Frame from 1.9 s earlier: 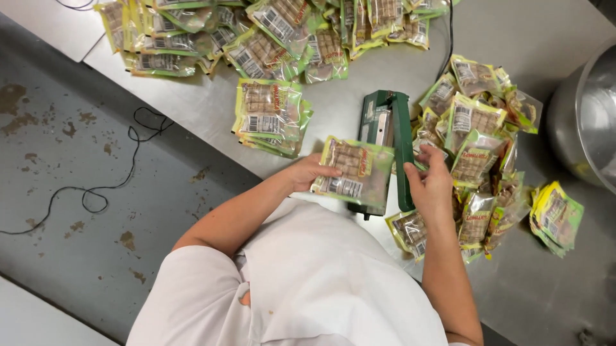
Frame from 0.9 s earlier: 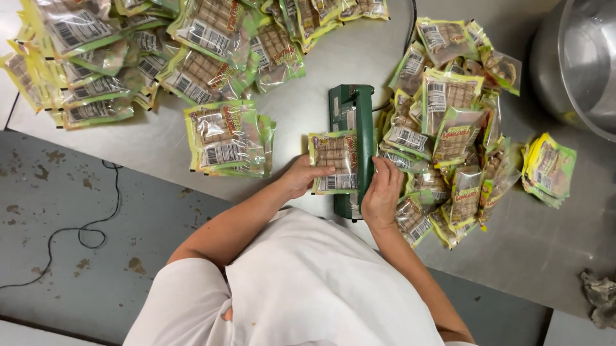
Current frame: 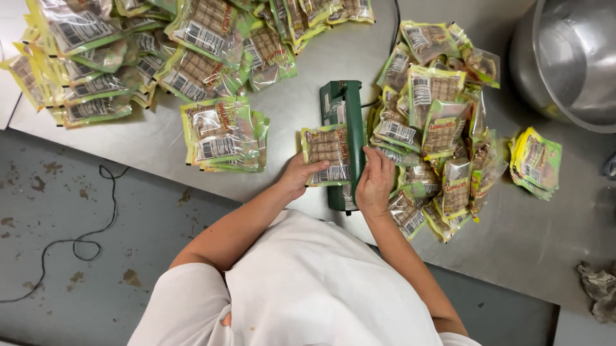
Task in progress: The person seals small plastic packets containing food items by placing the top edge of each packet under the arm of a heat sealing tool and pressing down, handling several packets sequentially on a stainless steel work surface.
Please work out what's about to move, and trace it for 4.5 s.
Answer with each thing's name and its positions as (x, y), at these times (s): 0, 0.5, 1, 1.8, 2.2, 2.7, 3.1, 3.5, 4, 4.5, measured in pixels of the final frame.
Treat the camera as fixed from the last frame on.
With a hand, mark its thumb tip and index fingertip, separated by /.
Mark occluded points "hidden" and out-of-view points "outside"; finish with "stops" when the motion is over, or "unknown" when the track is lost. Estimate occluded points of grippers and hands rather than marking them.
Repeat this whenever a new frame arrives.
yellow-green snack packet: (327, 156) (302, 160) (222, 112) (214, 118) (214, 118) (214, 118) (214, 118) (214, 118) (214, 118) hidden
yellow-green snack packet: (444, 129) (447, 131) (451, 134) (324, 170) (329, 158) (328, 156) (328, 156) (326, 156) (271, 140) (205, 100)
yellow-green snack packet: (456, 187) (456, 187) (456, 187) (456, 187) (456, 187) (456, 187) (456, 187) (456, 187) (451, 154) (464, 169)
left hand: (331, 163)/(328, 152) (286, 173)/(278, 151) (234, 138)/(190, 99) (318, 174)/(317, 164) (335, 161)/(331, 152) (336, 159)/(332, 151) (336, 159)/(333, 150) (333, 162)/(327, 149) (267, 155)/(245, 126) (229, 107)/(208, 80)
right hand: (370, 164)/(364, 148) (430, 102)/(441, 94) (457, 119)/(468, 112) (372, 164)/(378, 144) (370, 166)/(365, 154) (372, 165)/(363, 151) (372, 164)/(363, 151) (375, 167)/(366, 152) (437, 164)/(453, 167) (480, 174)/(486, 170)

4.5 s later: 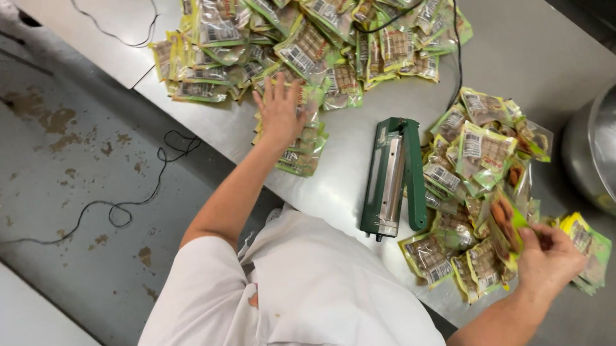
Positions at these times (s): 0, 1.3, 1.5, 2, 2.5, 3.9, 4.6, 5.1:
green heat sealer: (394, 178) (394, 167) (394, 168) (395, 165) (394, 168) (401, 176) stops
yellow-green snack packet: (506, 223) (379, 177) (376, 176) (375, 176) (375, 177) (274, 112) (250, 86) (257, 75)
stack of snack packets: (294, 142) (294, 142) (294, 142) (294, 142) (294, 142) (285, 134) (268, 112) (269, 107)
yellow-green snack packet: hidden hidden hidden hidden hidden hidden (300, 133) (276, 124)
left hand: (310, 112)/(302, 87) (383, 184)/(382, 175) (380, 183)/(379, 173) (379, 183)/(380, 173) (378, 182)/(377, 175) (260, 109)/(250, 108) (251, 92)/(222, 67) (273, 117)/(248, 93)
right hand: (523, 230)/(530, 227) (424, 186)/(420, 174) (416, 192)/(414, 179) (418, 191)/(416, 175) (419, 196)/(414, 177) (302, 145)/(309, 138) (307, 128)/(313, 124) (283, 131)/(288, 134)

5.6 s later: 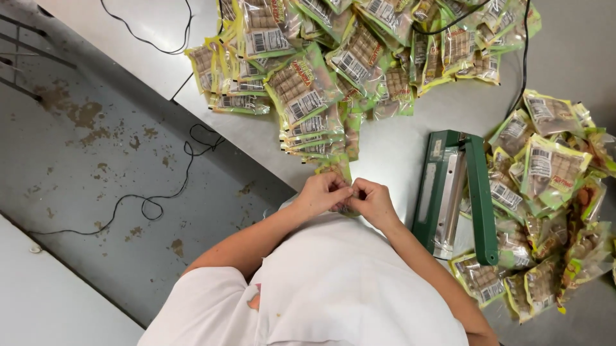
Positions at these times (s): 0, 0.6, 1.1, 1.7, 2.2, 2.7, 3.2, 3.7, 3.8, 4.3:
yellow-green snack packet: (336, 181) (345, 194) (340, 150) (326, 77) (321, 73) stops
yellow-green snack packet: hidden hidden hidden hidden (600, 263) (602, 252) (603, 256) (423, 216) (423, 212) (433, 196)
left hand: (350, 191)/(344, 192) (341, 192)/(344, 199) (333, 129)/(337, 145) (338, 112)/(337, 79) (389, 199)/(402, 194) (425, 266)/(440, 250) (395, 221)/(406, 210) (410, 215)/(414, 205) (412, 211)/(413, 201) (436, 199)/(431, 190)
right hand: (342, 199)/(354, 202) (359, 191)/(359, 195) (385, 187)/(378, 182) (400, 245)/(396, 238) (488, 280)/(489, 278) (567, 263)/(580, 267) outside (475, 210)/(482, 198) (477, 214)/(491, 195) (470, 214)/(469, 199)

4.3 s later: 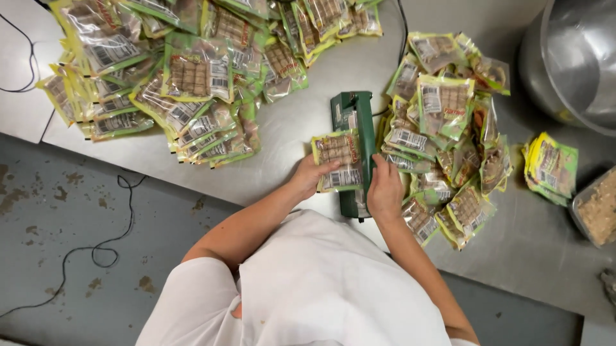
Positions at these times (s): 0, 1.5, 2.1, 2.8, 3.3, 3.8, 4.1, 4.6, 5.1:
green heat sealer: (355, 154) (367, 156) (367, 156) (367, 156) (377, 162) (377, 156) (377, 156) (371, 153) (370, 149)
yellow-green snack packet: (338, 161) (326, 159) (286, 164) stops
yellow-green snack packet: (444, 107) (444, 107) (446, 105) (412, 179) (349, 182) (360, 176) (365, 168) (355, 162) (351, 161)
left hand: (343, 163)/(339, 156) (324, 168)/(313, 153) (347, 202)/(336, 147) (360, 187)/(362, 173) (345, 185)/(341, 170) (359, 179)/(356, 165) (361, 175)/(356, 162) (359, 166)/(352, 155) (354, 164)/(351, 155)
right hand: (377, 168)/(373, 155) (402, 158)/(399, 151) (443, 117)/(428, 131) (454, 165)/(461, 171) (397, 177)/(409, 153) (395, 154)/(395, 150) (396, 142)/(402, 130) (401, 170)/(397, 157) (402, 171)/(395, 157)

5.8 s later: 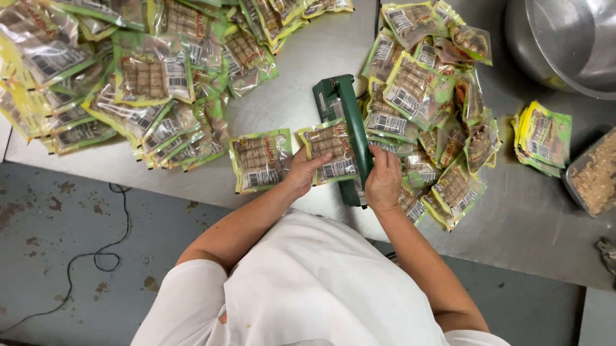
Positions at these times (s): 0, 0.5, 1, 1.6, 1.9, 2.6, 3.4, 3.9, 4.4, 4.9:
yellow-green snack packet: (327, 152) (323, 158) (263, 162) (254, 163) (254, 163) (254, 163) (254, 163) (254, 163) (254, 163) hidden
yellow-green snack packet: (417, 90) (417, 90) (414, 86) (410, 157) (330, 166) (332, 160) (331, 160) (330, 160) (287, 170) (254, 155)
left hand: (331, 158)/(325, 144) (320, 166)/(299, 150) (266, 179)/(233, 147) (322, 181)/(340, 178) (317, 178)/(318, 167) (334, 173)/(329, 151) (333, 165)/(328, 152) (334, 166)/(326, 151) (286, 175)/(263, 158) (259, 173)/(237, 162)
right hand: (379, 164)/(370, 147) (410, 139)/(410, 135) (424, 115)/(431, 117) (441, 147)/(451, 145) (375, 166)/(385, 157) (380, 162)/(373, 150) (379, 163)/(368, 148) (379, 162)/(367, 147) (337, 176)/(325, 174) (280, 166)/(297, 154)

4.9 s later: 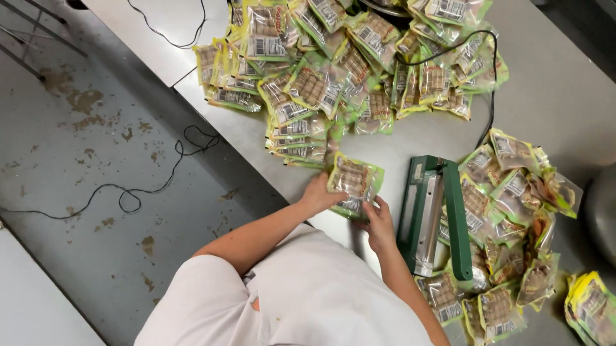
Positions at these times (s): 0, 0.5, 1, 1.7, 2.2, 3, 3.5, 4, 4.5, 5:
yellow-green snack packet: (354, 180) (347, 105) (306, 56) (314, 60) stops
yellow-green snack packet: hidden hidden hidden (519, 267) (559, 224) (402, 232) (416, 218) (427, 214) (421, 212) (405, 214)
left hand: (353, 195)/(331, 179) (342, 129)/(320, 96) (335, 102)/(327, 52) (382, 239)/(393, 224) (384, 265)/(386, 247) (395, 236)/(399, 225) (422, 223)/(419, 211) (463, 223)/(420, 206) (446, 222)/(421, 210) (407, 223)/(394, 199)
right hand: (365, 200)/(377, 199) (357, 134)/(370, 125) (367, 213)/(365, 209) (498, 281)/(499, 279) (564, 233)/(573, 238) (460, 232)/(474, 216) (457, 239)/(458, 223) (462, 241)/(462, 223) (459, 242)/(458, 223) (488, 243)/(490, 236)

